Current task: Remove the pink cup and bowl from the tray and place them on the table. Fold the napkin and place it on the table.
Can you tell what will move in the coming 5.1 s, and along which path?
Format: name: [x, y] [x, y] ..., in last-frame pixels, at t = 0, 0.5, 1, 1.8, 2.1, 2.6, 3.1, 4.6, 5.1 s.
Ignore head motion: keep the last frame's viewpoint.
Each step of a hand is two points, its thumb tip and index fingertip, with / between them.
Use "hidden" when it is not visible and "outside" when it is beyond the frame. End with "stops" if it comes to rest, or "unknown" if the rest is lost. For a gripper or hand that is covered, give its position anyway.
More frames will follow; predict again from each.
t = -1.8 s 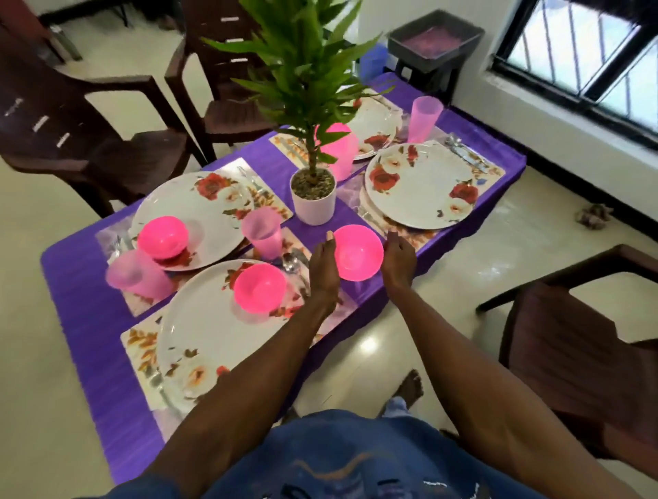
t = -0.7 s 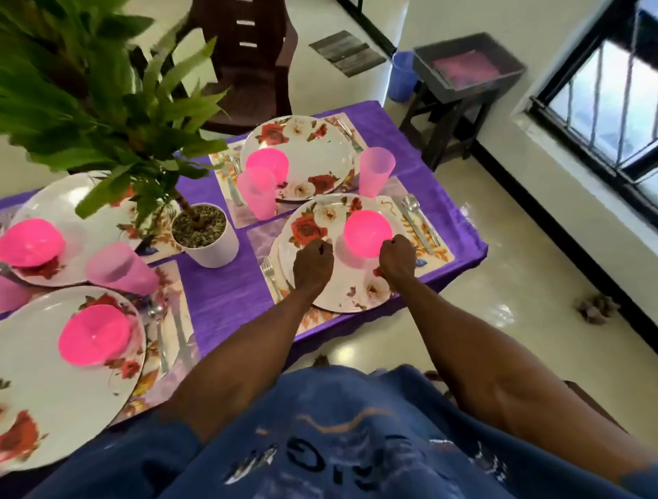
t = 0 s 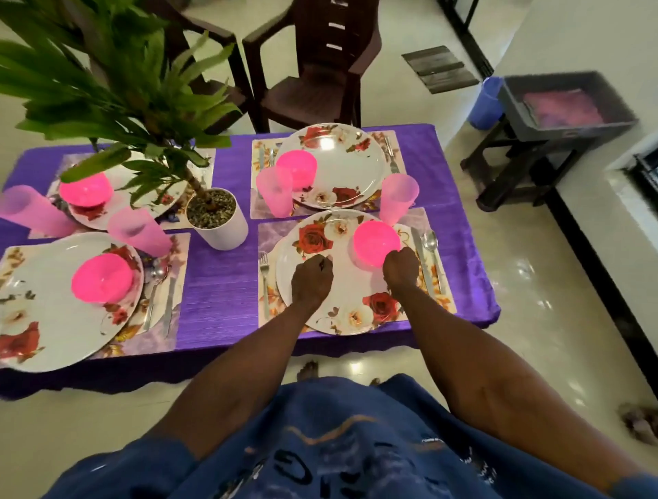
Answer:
left hand: [325, 257]/[325, 274] [326, 256]/[325, 268] [328, 258]/[320, 252] [430, 275]/[432, 267] [491, 262]/[492, 256] [572, 269]/[568, 259] [580, 241]/[574, 233] [560, 75]/[558, 80] [533, 87]/[534, 93]
right hand: [393, 255]/[392, 258] [387, 249]/[391, 258] [395, 243]/[399, 256] [455, 296]/[466, 291] [517, 284]/[531, 284] [621, 285]/[622, 283] [632, 258]/[626, 253] [583, 94]/[581, 98] [546, 102]/[549, 107]

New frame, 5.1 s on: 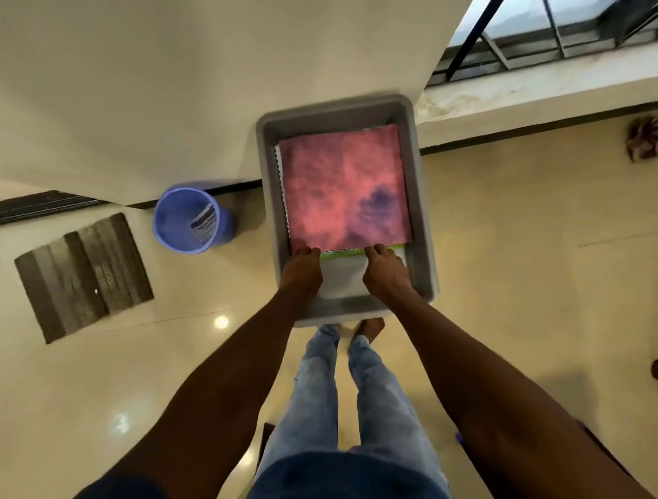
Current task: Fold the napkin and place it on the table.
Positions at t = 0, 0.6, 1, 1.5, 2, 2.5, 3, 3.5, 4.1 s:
pink cloth napkin: [344, 189] [344, 189] [344, 180] [323, 223] [354, 211] [378, 263] [384, 324] [375, 310] [380, 332]
left hand: [311, 268]/[313, 257] [307, 252]/[309, 242] [317, 225]/[314, 216] [355, 191]/[345, 190] [294, 167]/[292, 180] [281, 242]/[277, 245] [322, 327]/[317, 323] [354, 365]/[367, 371] [375, 356]/[389, 352]
right hand: [375, 268]/[369, 250] [361, 261]/[360, 233] [356, 254]/[358, 227] [371, 208]/[369, 211] [382, 234]/[398, 215] [530, 320]/[517, 314] [467, 323]/[462, 315] [435, 343]/[431, 348] [400, 364]/[385, 353]

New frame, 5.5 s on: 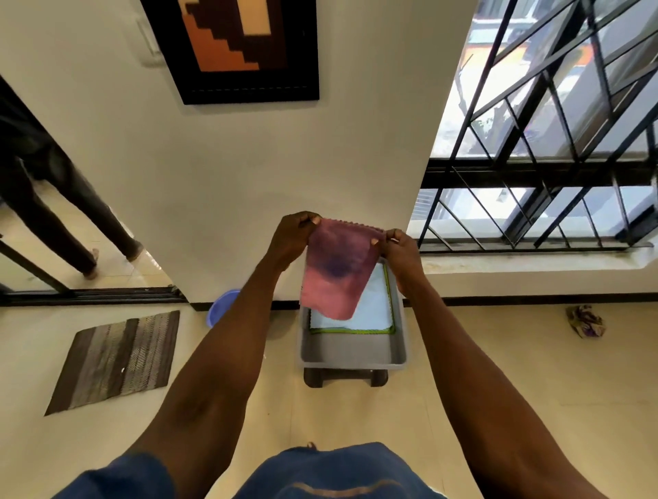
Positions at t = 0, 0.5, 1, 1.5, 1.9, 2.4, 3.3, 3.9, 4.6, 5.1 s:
pink cloth napkin: [340, 266] [360, 243] [367, 212] [383, 246] [353, 255] [346, 274] [354, 274] [349, 273] [345, 274] [353, 283]
left hand: [316, 221]/[322, 224] [332, 215]/[328, 187] [343, 181]/[356, 196] [364, 237]/[357, 224] [349, 232]/[354, 221] [327, 258]/[332, 242] [331, 252]/[326, 251] [324, 236]/[317, 254] [329, 256]/[331, 248] [337, 255]/[330, 246]
right hand: [371, 245]/[376, 242] [383, 213]/[376, 197] [392, 182]/[402, 159] [397, 201]/[398, 193] [387, 220]/[366, 249] [362, 259]/[372, 235] [380, 250]/[379, 255] [378, 238]/[366, 255] [376, 257]/[374, 259] [379, 268]/[379, 262]

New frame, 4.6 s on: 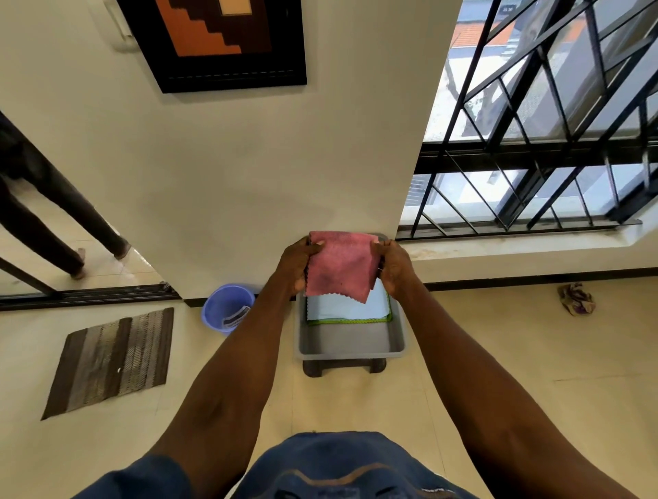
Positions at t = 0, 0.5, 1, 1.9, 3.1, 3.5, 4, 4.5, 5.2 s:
pink cloth napkin: [341, 265] [349, 274] [366, 287] [456, 404] outside hidden hidden hidden hidden
left hand: [324, 247]/[325, 239] [332, 246]/[325, 237] [346, 293]/[353, 266] [446, 394]/[455, 398] outside unknown
right hand: [372, 247]/[370, 248] [375, 257]/[375, 251] [389, 297]/[388, 276] [493, 408]/[499, 401] outside unknown

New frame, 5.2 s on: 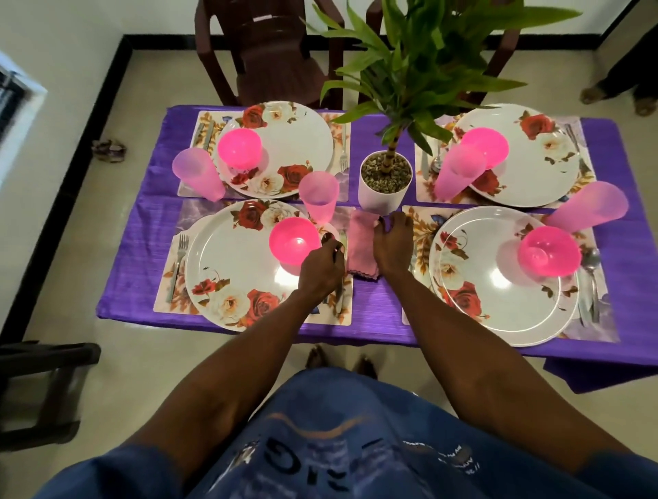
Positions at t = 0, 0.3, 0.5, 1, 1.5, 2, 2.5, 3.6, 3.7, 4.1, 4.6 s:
left hand: [340, 249]/[341, 251] [342, 251]/[342, 254] [343, 253]/[342, 253] [308, 283]/[303, 279] [143, 350]/[136, 345] [32, 432]/[19, 433] outside outside outside outside outside
right hand: [379, 225]/[390, 220] [378, 232]/[375, 219] [381, 238]/[376, 228] [325, 287]/[325, 289] [171, 326]/[170, 316] [40, 384]/[33, 376] outside outside outside outside outside

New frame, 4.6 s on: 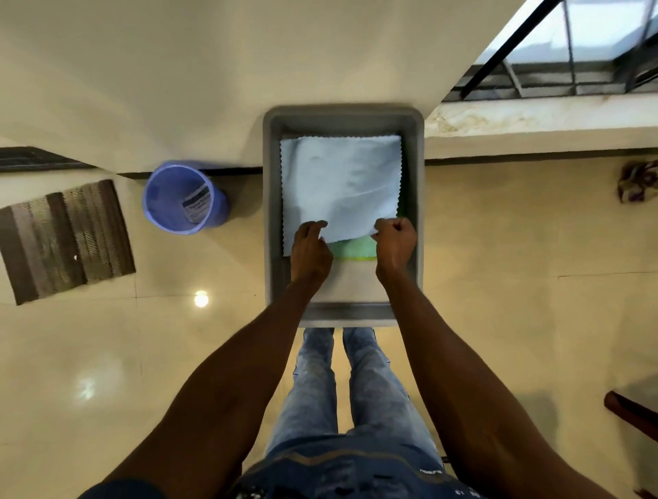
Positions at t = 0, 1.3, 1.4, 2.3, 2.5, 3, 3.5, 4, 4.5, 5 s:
light blue cloth napkin: [340, 187] [387, 228] [380, 241] [346, 265] [342, 259] [338, 280] [352, 297] [338, 296] [320, 254] [247, 115]
left hand: [318, 241]/[323, 222] [302, 261]/[287, 248] [295, 273]/[280, 267] [242, 268]/[239, 275] [212, 272]/[220, 265] [305, 295]/[296, 323] [346, 315]/[353, 311] [348, 305]/[347, 303] [279, 257]/[288, 264] unknown
right hand: [378, 226]/[385, 229] [550, 236]/[543, 245] [544, 242]/[542, 255] [477, 279]/[465, 271] [486, 281]/[467, 271] [392, 301]/[381, 308] [354, 326]/[349, 322] [368, 314]/[347, 315] [366, 284]/[388, 239] [274, 242]/[272, 153]

